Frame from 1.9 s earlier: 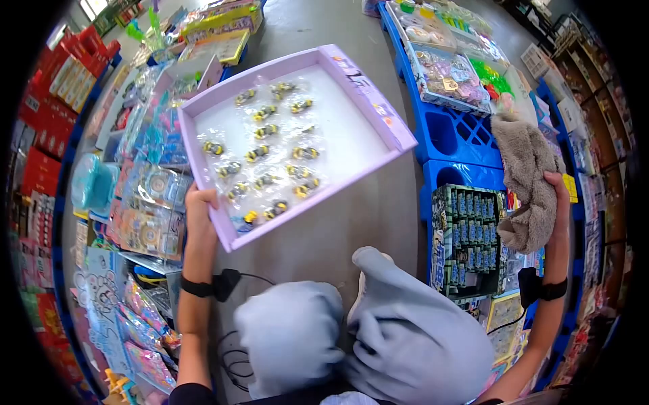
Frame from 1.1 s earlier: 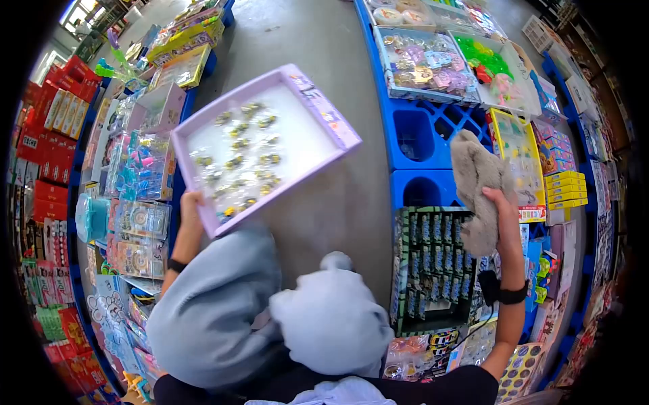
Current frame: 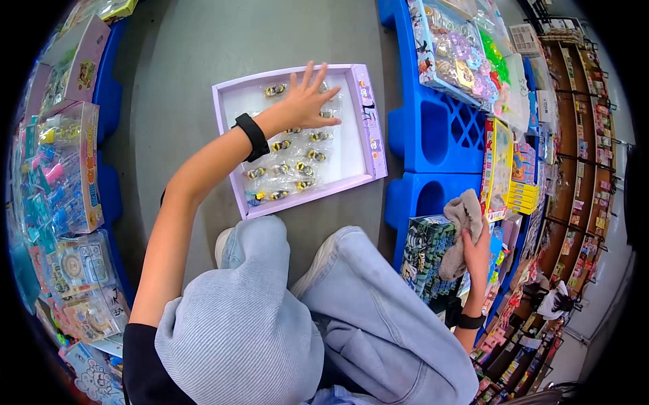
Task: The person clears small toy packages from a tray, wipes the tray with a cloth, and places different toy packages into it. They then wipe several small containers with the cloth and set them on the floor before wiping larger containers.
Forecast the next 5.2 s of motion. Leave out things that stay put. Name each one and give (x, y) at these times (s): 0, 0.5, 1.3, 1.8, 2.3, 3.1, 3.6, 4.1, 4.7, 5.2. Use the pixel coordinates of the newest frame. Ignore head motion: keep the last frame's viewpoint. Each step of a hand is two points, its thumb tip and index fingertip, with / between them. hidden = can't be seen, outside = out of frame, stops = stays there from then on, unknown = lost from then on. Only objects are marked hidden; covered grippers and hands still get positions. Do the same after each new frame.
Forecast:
gray-beige cleaning cloth: (461, 231) (465, 215) (454, 235) stops
bunch of wrapped yellow-and-black toys: (288, 152) (290, 155) (268, 158) (258, 173) (183, 159) (183, 159) (183, 159) (183, 165) stops
left hand: (333, 119)/(338, 85) (325, 171)/(341, 148) (162, 133)/(159, 131) (188, 150)/(181, 128) (247, 146)/(258, 132) (259, 181)/(256, 170) (227, 165)/(247, 159) (151, 171)/(157, 159) (151, 171)/(156, 162) (153, 185)/(158, 177)
right hand: (465, 229)/(485, 214) (428, 232)/(462, 209) (265, 199)/(271, 147) (260, 176)/(242, 159) (332, 139)/(340, 120) (317, 184)/(319, 164) (280, 211)/(275, 191) (183, 161)/(195, 138) (275, 114)/(265, 104) (228, 170)/(222, 150)

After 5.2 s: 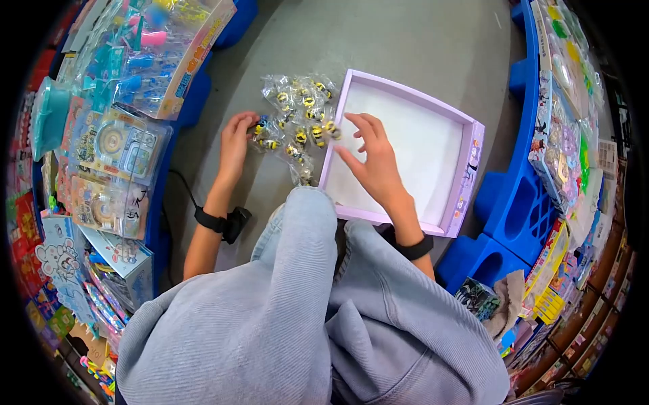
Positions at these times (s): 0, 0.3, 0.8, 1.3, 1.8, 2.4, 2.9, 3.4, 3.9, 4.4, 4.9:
lavender cardboard display tray: (402, 152) (402, 152) (402, 152) (402, 152) (402, 152) (402, 152) (402, 152) (452, 131) (502, 38) (455, 70) outside
gray-beige cleaning cloth: (507, 302) (507, 302) (517, 314) (384, 119) (385, 122) (439, 171) (387, 206) (489, 225) (469, 229) (463, 233) (458, 233)
left hand: (247, 115)/(255, 111) (261, 119)/(263, 112) (352, 182)/(367, 166) (336, 171)/(326, 138) (327, 164)/(323, 131) (332, 163)/(326, 131) (337, 165)/(334, 136) (325, 153)/(334, 101) outside (424, 23)/(444, 14) outside
right hand: (346, 142)/(351, 120) (529, 278)/(548, 271) (513, 320)/(526, 329) (376, 132)/(385, 99) (365, 127)/(353, 104) (448, 153)/(460, 142) (354, 212)/(342, 189) (489, 244)/(514, 233) (469, 245)/(493, 231) (461, 251)/(486, 237) (457, 251)/(478, 235)

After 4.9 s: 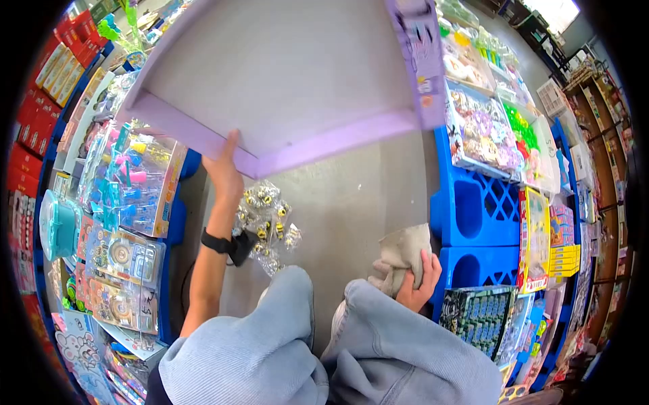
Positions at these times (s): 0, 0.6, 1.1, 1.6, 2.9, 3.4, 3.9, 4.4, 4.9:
lavender cardboard display tray: (289, 66) (261, 74) (263, 124) (272, 141) (351, 207) (348, 187) (359, 174) (359, 184) (369, 204)
gray-beige cleaning cloth: (404, 257) (397, 258) (409, 207) (350, 176) (350, 205) (342, 180) (342, 150) (325, 192) (361, 146)
left hand: (233, 127)/(219, 122) (231, 146)/(222, 140) (238, 194)/(214, 174) (227, 235)/(207, 209) (302, 235)/(299, 214) (299, 219)/(294, 187) (292, 220)/(291, 166) (286, 231)/(280, 170) (294, 243)/(292, 183)
right hand: (411, 271)/(422, 249) (406, 270)/(418, 249) (419, 226)/(427, 197) (362, 176)/(363, 160) (363, 212)/(370, 186) (338, 183)/(339, 162) (336, 164)/(327, 145) (307, 218)/(299, 197) (359, 140)/(351, 118)

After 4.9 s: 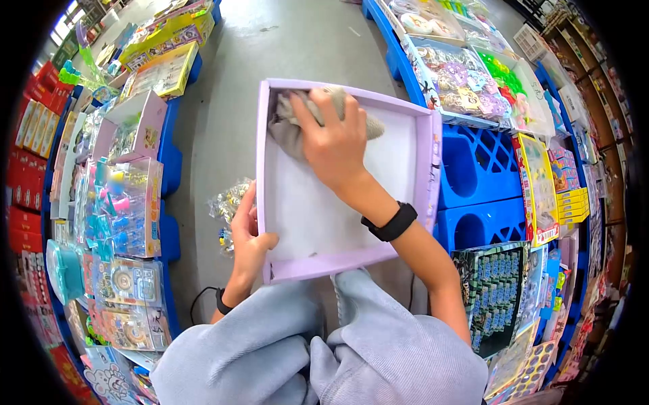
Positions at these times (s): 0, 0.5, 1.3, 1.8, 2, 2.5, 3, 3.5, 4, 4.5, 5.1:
lavender cardboard display tray: (347, 180) (333, 183) (336, 200) (331, 211) (330, 214) (340, 166) (457, 185) (245, 138) (241, 146) (246, 150) (257, 157)
gray-beige cleaning cloth: (316, 122) (397, 143) (379, 198) (330, 248) (319, 250) (399, 248) (468, 279) (505, 208) (506, 183) (483, 152) (442, 185)
left hand: (271, 236)/(258, 176) (273, 240)/(258, 183) (279, 243)/(267, 199) (271, 250)/(259, 211) (271, 249)/(260, 212) (255, 236)/(257, 208) (362, 206)/(367, 185) (186, 230)/(186, 215) (178, 240)/(176, 229) (182, 238)/(180, 227) (183, 247)/(181, 236)
right hand: (313, 115)/(298, 95) (393, 132)/(396, 122) (375, 195)/(384, 199) (336, 249)/(341, 247) (326, 249)/(330, 245) (437, 236)/(422, 217) (510, 291)/(501, 269) (520, 223)/(529, 199) (502, 168)/(510, 161) (475, 139)/(481, 137) (451, 211)/(436, 193)

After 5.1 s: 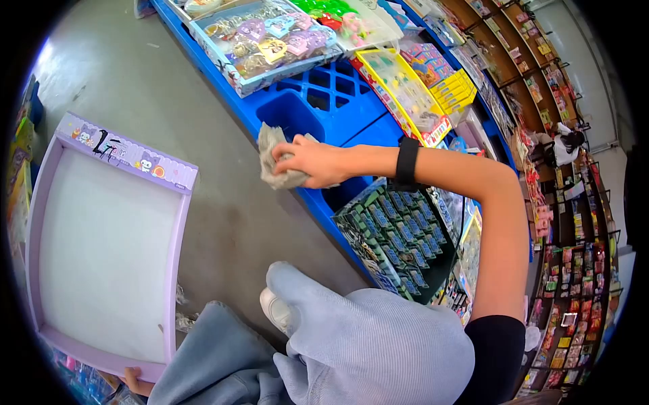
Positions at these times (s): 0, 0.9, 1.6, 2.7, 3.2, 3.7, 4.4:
lavender cardboard display tray: (110, 248) (105, 262) (152, 219) (316, 139) (328, 142) (310, 132) (310, 132)
gray-beige cleaning cloth: (280, 159) (392, 130) (314, 119) (450, 185) (447, 186) (428, 199) (384, 166)
bunch of wrapped yellow-and-black toys: (184, 312) (184, 312) (184, 312) (184, 312) (184, 312) (184, 312) (162, 295)
left hand: (125, 364)/(118, 354) (127, 369)/(120, 358) (122, 331)/(125, 307) (257, 173)/(246, 142) (290, 181)/(284, 176) (230, 263)/(217, 232) (157, 283)/(134, 265)
right hand: (305, 179)/(279, 172) (386, 131)/(390, 115) (341, 136)/(322, 112) (463, 201)/(470, 179) (461, 198)/(465, 174) (440, 194)/(426, 171) (427, 170)/(440, 139)

